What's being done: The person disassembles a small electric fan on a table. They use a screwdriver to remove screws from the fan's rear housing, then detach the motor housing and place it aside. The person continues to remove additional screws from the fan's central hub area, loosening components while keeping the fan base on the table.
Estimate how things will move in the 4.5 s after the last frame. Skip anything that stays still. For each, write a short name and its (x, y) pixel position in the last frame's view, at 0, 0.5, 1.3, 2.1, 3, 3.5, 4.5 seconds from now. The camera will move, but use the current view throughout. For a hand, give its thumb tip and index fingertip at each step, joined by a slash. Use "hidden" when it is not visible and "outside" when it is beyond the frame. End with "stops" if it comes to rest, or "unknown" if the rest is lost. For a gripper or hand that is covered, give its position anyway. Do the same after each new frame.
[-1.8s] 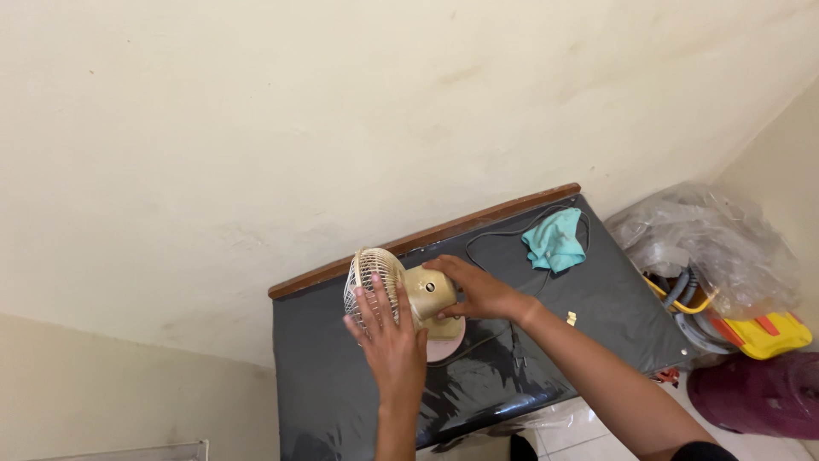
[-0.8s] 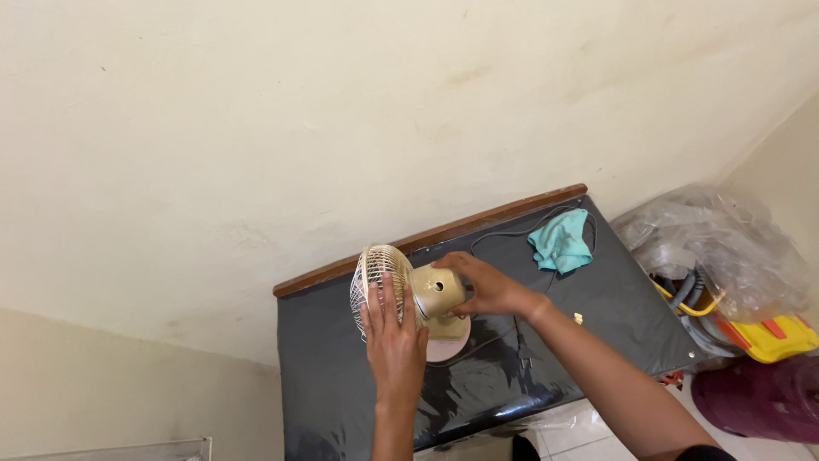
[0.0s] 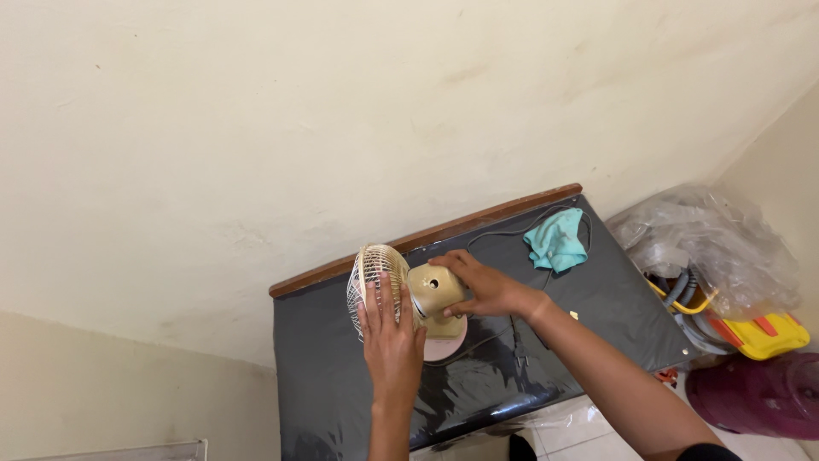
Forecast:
cream plastic motor housing: (435, 288) (441, 285) (500, 273) (590, 270) (601, 272) (598, 270) (587, 276)
left hand: (425, 331)/(404, 286) (424, 330)/(404, 286) (487, 320)/(465, 275) (558, 338)/(548, 287) (570, 331)/(558, 283) (566, 327)/(550, 279) (499, 339)/(489, 293)
right hand: (444, 319)/(430, 261) (444, 316)/(441, 256) (497, 304)/(498, 255) (578, 297)/(593, 263) (588, 297)/(604, 268) (578, 293)/(591, 268) (496, 330)/(496, 298)

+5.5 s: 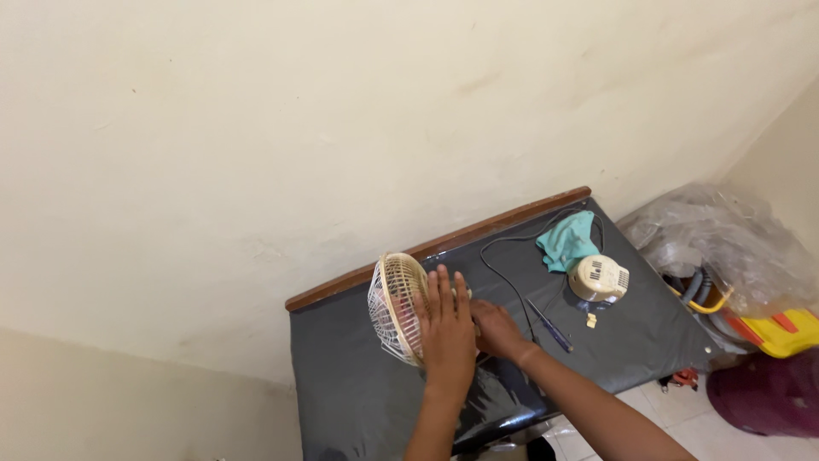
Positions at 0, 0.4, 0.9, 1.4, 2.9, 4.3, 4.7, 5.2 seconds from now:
blue-handled screwdriver: (552, 328) (552, 328) (552, 328) (552, 328) (508, 271) (442, 281) (434, 284) (432, 289)
small cream and pink table fan: (417, 311) (414, 312) (410, 310) (410, 309) (405, 311) stops
black power cord with plug: (514, 289) (512, 290) (515, 289) (515, 286) (509, 334) stops
left hand: (464, 322)/(455, 274) (455, 310)/(444, 273) (442, 316)/(437, 286) (460, 326)/(442, 289) (461, 336)/(447, 306) (438, 337)/(422, 308) stops
right hand: (469, 335)/(461, 311) (462, 327)/(463, 318) (448, 337)/(456, 323) (477, 330)/(478, 310) (519, 278)/(513, 264) (446, 281)/(438, 262) (427, 288)/(428, 261) (424, 287)/(414, 270)

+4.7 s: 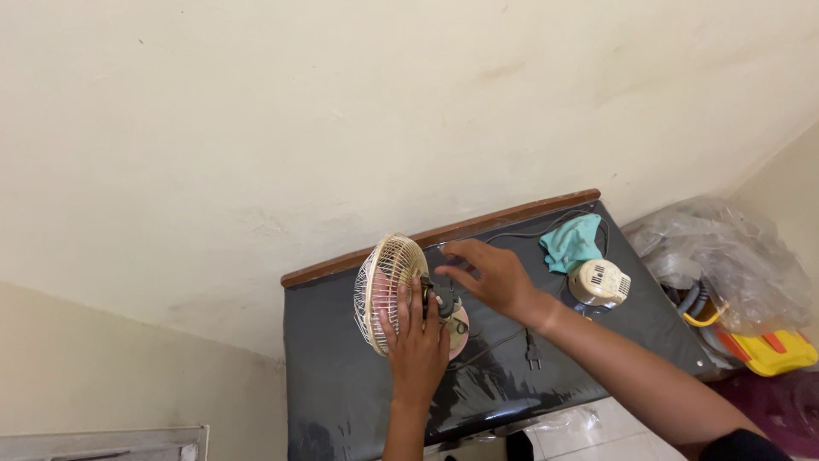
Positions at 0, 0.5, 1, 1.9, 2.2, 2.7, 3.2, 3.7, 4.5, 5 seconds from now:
blue-handled screwdriver: (453, 269) (450, 273) (455, 266) (453, 269) (449, 270) (452, 260) (438, 269) (434, 266) (446, 267) (446, 266)
right hand: (441, 273)/(445, 246) (438, 272)/(429, 254) (461, 257)/(462, 241) (447, 274)/(450, 251) (445, 268)/(445, 254) (445, 256)/(434, 246) (433, 246)/(437, 271) (419, 262)/(428, 252) (439, 266)/(435, 245) (439, 265)/(437, 245)

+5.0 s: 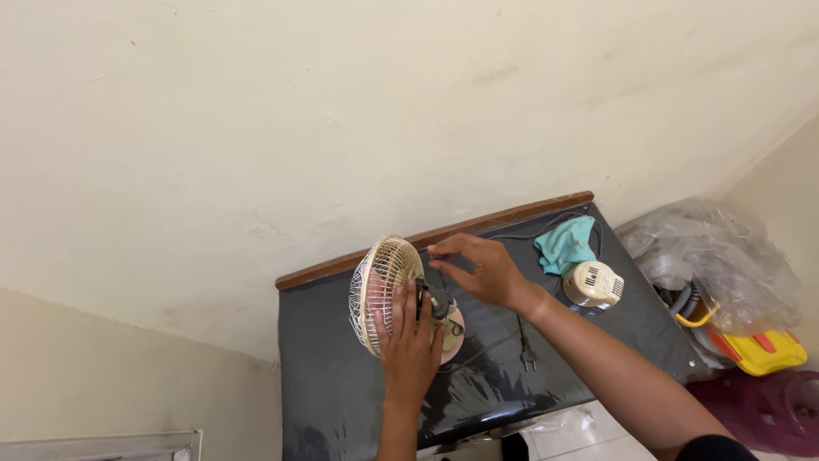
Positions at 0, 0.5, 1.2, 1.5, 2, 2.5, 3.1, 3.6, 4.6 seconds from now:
left hand: (442, 326)/(427, 295) (443, 325)/(427, 295) (442, 324)/(427, 295) (444, 325)/(424, 288) (423, 317)/(396, 281) (417, 318)/(396, 282) stops

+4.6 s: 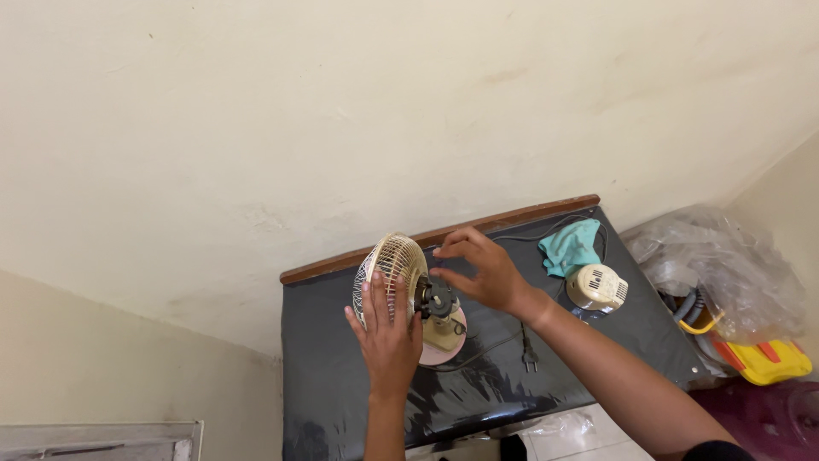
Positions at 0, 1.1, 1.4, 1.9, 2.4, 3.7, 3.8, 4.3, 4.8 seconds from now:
blue-handled screwdriver: (444, 265) (446, 267) (446, 267) (445, 270) (441, 270) (442, 269) (442, 268) (462, 262) (499, 284)
right hand: (436, 275)/(439, 253) (437, 268)/(439, 250) (441, 265)/(437, 248) (440, 268)/(438, 250) (436, 269)/(435, 251) (434, 265)/(430, 243) (434, 264)/(429, 242) (445, 271)/(441, 240) (446, 292)/(448, 286)

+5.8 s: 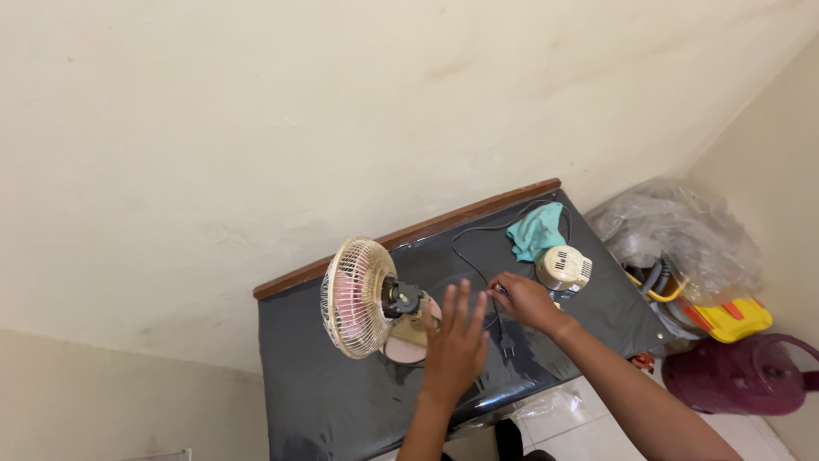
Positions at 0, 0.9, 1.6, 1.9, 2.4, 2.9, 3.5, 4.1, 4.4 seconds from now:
blue-handled screwdriver: (522, 293) (548, 315) (471, 271) (429, 276) (394, 281) (387, 285) (379, 296) (382, 293) (374, 291)
left hand: (486, 334)/(481, 293) (493, 358)/(492, 316) (464, 331)/(452, 292) (418, 326)/(387, 295) (392, 333)/(362, 301) (391, 333)/(360, 301) (380, 332)/(361, 300) (379, 333)/(364, 299) (373, 336)/(364, 298)
right hand: (490, 294)/(492, 289) (525, 312)/(528, 311) (463, 275)/(455, 252) (431, 272)/(424, 247) (397, 282)/(386, 260) (392, 287)/(381, 264) (375, 296)/(374, 279) (379, 291)/(369, 283) (370, 293)/(358, 289)

